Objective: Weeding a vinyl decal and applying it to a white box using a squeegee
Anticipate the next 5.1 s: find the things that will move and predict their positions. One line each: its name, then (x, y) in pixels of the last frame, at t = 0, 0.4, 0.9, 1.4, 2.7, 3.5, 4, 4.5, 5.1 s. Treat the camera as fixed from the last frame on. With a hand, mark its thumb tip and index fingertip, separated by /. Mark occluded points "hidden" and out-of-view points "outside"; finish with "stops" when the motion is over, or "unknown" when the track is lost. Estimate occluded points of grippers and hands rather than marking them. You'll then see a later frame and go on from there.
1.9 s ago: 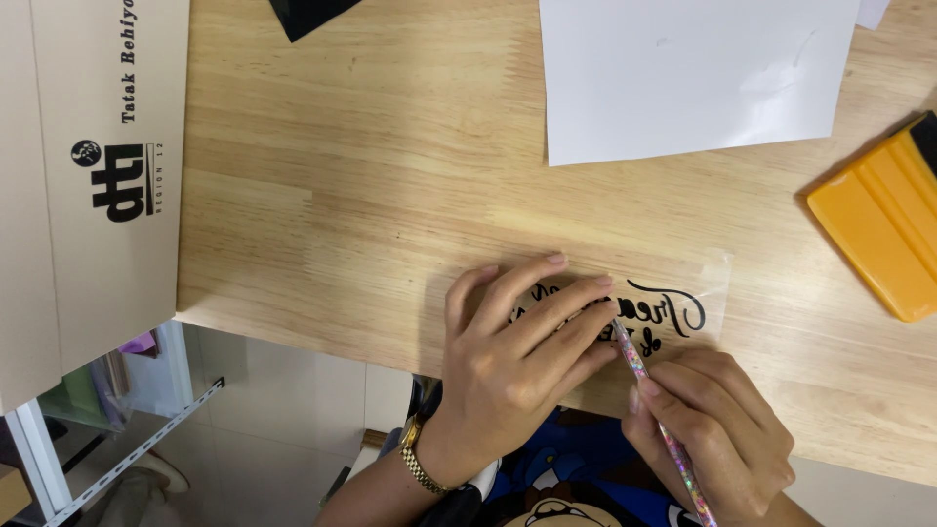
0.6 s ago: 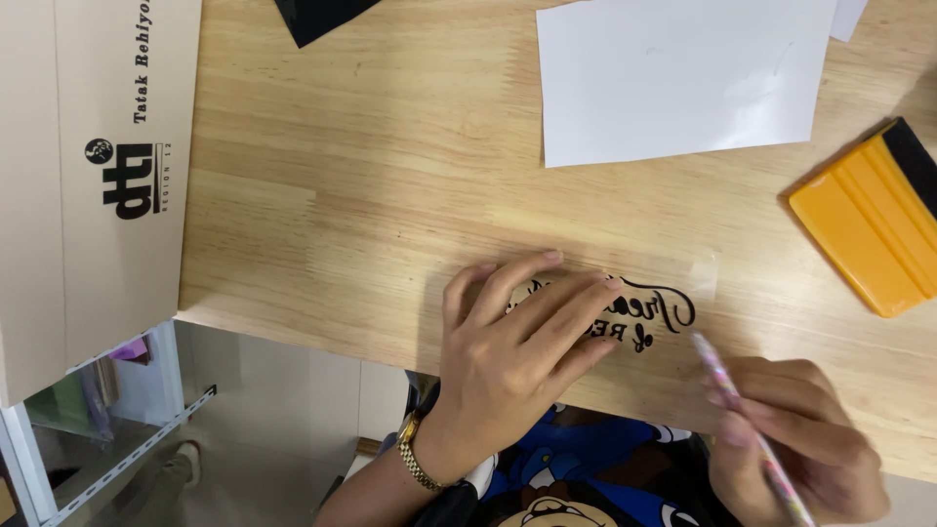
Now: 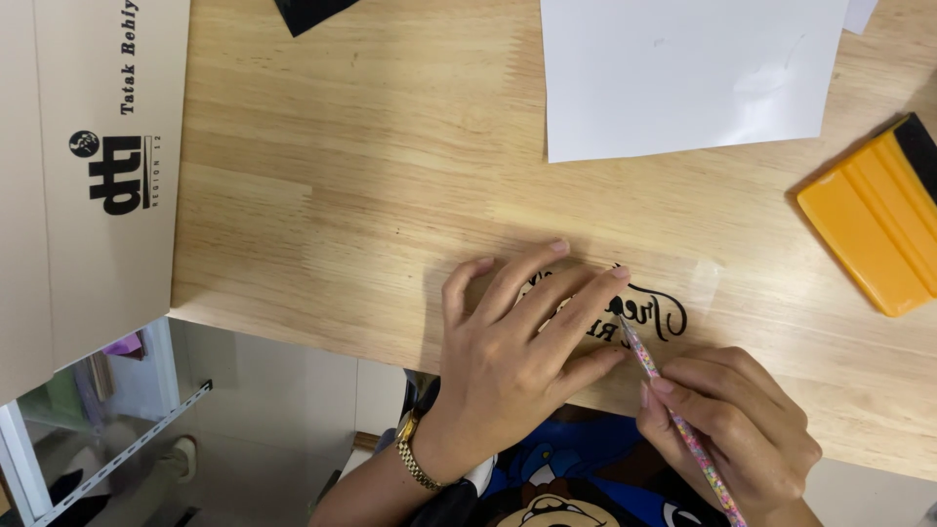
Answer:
colorful weeding pen: (685, 432) (680, 428) (679, 426) (690, 423) (697, 443) (701, 439) (710, 435) (732, 445) (732, 440)
left hand: (629, 332)/(620, 273) (632, 331)/(618, 268) (633, 327)/(631, 278) (636, 328)/(630, 278) (642, 333)/(632, 277) (642, 331)/(629, 314) (642, 334)/(640, 303) (642, 333)/(640, 288) (642, 335)/(647, 298)
right hand: (636, 383)/(663, 393) (635, 377)/(656, 387) (636, 377)/(653, 384) (651, 376)/(668, 382) (649, 382)/(666, 392) (653, 377)/(668, 384) (657, 375)/(680, 381) (678, 383)/(703, 394) (679, 380)/(704, 392)

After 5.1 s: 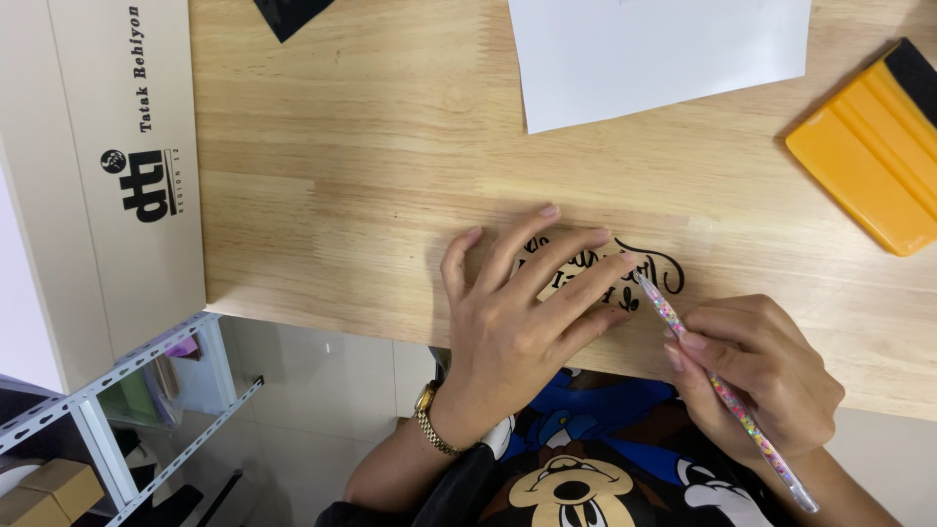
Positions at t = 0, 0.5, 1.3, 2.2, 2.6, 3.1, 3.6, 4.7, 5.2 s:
colorful weeding pen: (723, 391) (722, 391) (718, 395) (734, 391) (731, 392) (747, 389) (799, 380) (752, 423) (752, 422)
black lettering decal on clear film: (597, 272) (597, 272) (597, 272) (597, 272) (597, 272) (597, 272) (597, 272) (558, 285) (555, 288)
left hand: (628, 295)/(628, 258) (627, 295)/(608, 278) (626, 294)/(626, 258) (625, 293)/(642, 269) (623, 294)/(641, 262) (626, 288)/(651, 267) (638, 314)/(606, 252) (475, 356)/(444, 336) (484, 390)/(456, 353)
right hand: (670, 337)/(694, 347) (671, 341)/(696, 348) (663, 341)/(687, 346) (682, 339)/(701, 340) (677, 337)/(695, 338) (692, 332)/(709, 334) (746, 335)/(767, 330) (709, 368)/(717, 337) (708, 363)/(715, 337)

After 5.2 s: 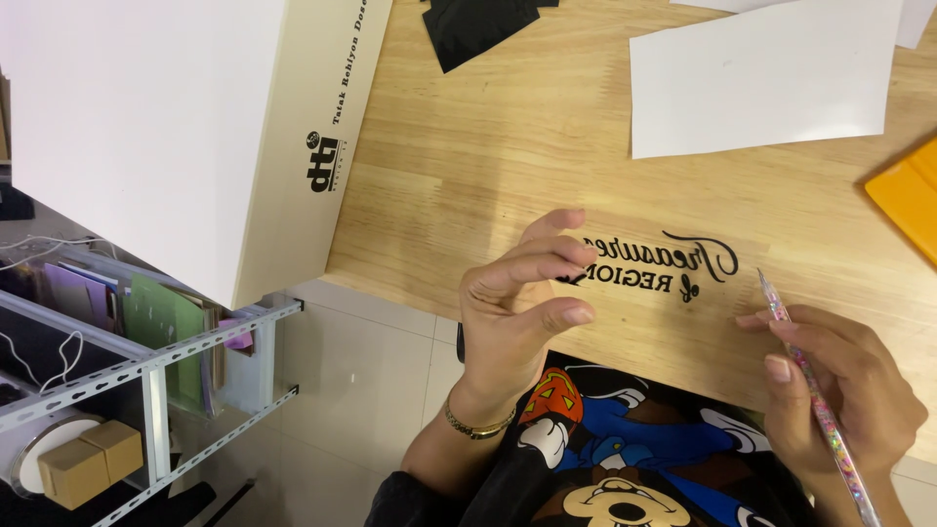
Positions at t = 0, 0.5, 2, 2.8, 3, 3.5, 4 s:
colorful weeding pen: (820, 405) (820, 405) (787, 392) (754, 359) (752, 360) (752, 367) (761, 360)
black lettering decal on clear film: (646, 262) (648, 265) (659, 291) stops
left hand: (594, 309)/(577, 273) (598, 303)/(585, 285) (697, 292)/(703, 239) (699, 260)/(704, 227) stops
right hand: (778, 348)/(786, 329) (782, 347)/(785, 330) (736, 340)/(769, 358) (706, 324)/(731, 330) (701, 327)/(726, 328) (705, 325)/(722, 329) (708, 323)/(730, 326)

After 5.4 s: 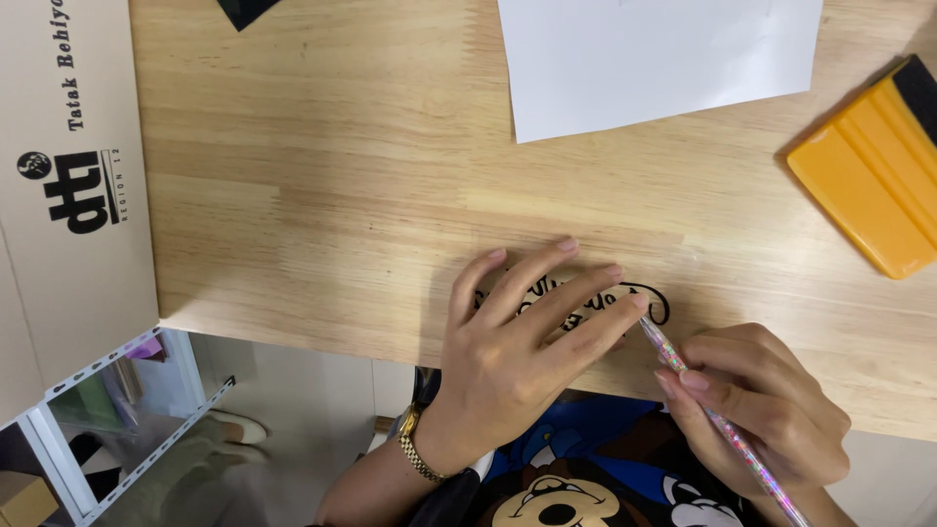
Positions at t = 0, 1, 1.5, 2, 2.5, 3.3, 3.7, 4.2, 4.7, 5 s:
colorful weeding pen: (720, 422) (703, 426) (691, 418) (692, 427) (684, 426) (689, 427) (698, 423) (736, 426) (746, 436) (751, 437)
left hand: (614, 301)/(639, 300) (627, 323)/(624, 271) (634, 315)/(618, 267) (637, 305)/(616, 262) (635, 311)/(616, 262) (635, 314)/(619, 263) (632, 321)/(618, 265) (634, 298)/(647, 293) (633, 298)/(654, 298) (627, 308)/(636, 282)
right hand: (662, 371)/(695, 382) (644, 379)/(673, 390) (637, 379)/(664, 386) (644, 379)/(672, 390) (632, 383)/(660, 388) (641, 382)/(667, 388) (653, 379)/(682, 384) (687, 392)/(694, 377) (705, 406)/(729, 397) (712, 410)/(734, 404)

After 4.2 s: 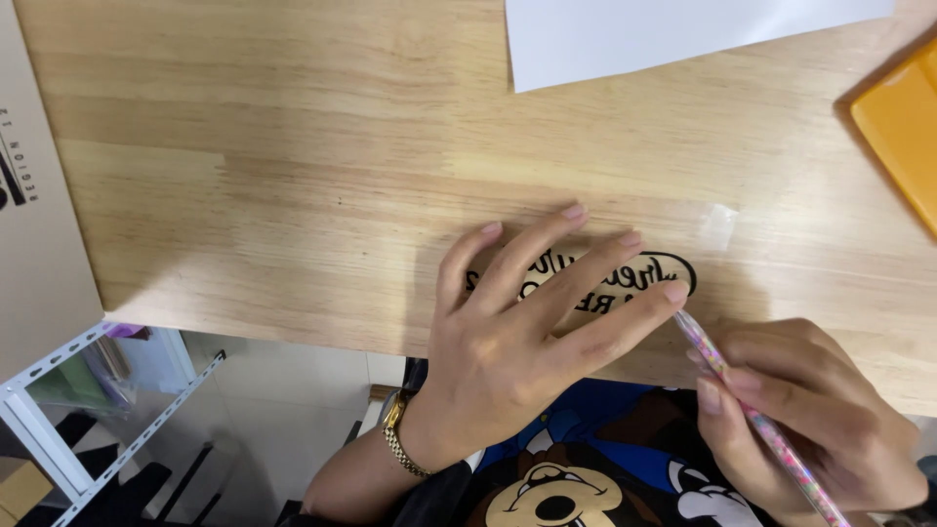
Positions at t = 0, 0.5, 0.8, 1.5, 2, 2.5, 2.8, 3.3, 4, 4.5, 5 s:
colorful weeding pen: (764, 426) (776, 438) (779, 436) (753, 440) (762, 448) (773, 451) (728, 448) (713, 435) (724, 432) (726, 430) (736, 432)
left hand: (653, 286)/(677, 286) (654, 287)/(686, 292) (645, 298)/(662, 273) (646, 287)/(670, 295) (638, 308)/(651, 272) (611, 317)/(623, 307) (654, 338)/(650, 270) (642, 303)/(643, 260) (642, 303)/(640, 256) (635, 293)/(640, 254) (642, 300)/(634, 245)
right hand: (707, 386)/(717, 371) (727, 401)/(758, 396) (733, 405)/(760, 400) (685, 379)/(722, 396) (697, 400)/(734, 412) (712, 412)/(730, 403) (664, 400)/(684, 397) (650, 389)/(673, 387) (665, 383)/(682, 384) (659, 370)/(676, 374) (674, 396)/(683, 379)

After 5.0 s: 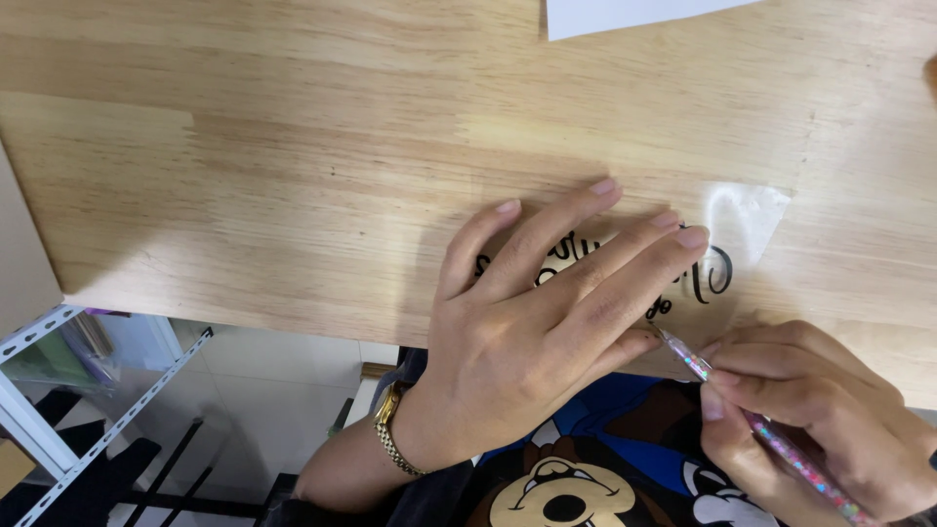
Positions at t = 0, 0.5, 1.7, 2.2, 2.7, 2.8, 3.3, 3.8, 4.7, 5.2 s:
colorful weeding pen: (777, 442) (933, 416) (768, 473) (704, 437) (713, 438) (725, 445) outside outside outside outside
black lettering decal on clear film: (603, 269) (608, 262) (610, 355) (594, 349) (594, 360) (594, 360) (593, 360) (516, 437) hidden hidden
left hand: (685, 298)/(688, 236) (690, 318)/(698, 232) (658, 471)/(647, 221) (677, 492)/(637, 177) (457, 281)/outside (435, 269)/outside (531, 373)/(542, 296) (568, 490)/(614, 405) outside unknown
right hand: (705, 398)/(719, 382) outside/(889, 388) (705, 391)/(728, 445) (708, 390)/(679, 421) (723, 398)/(704, 432) (724, 406)/(686, 418) (856, 442)/outside outside outside outside

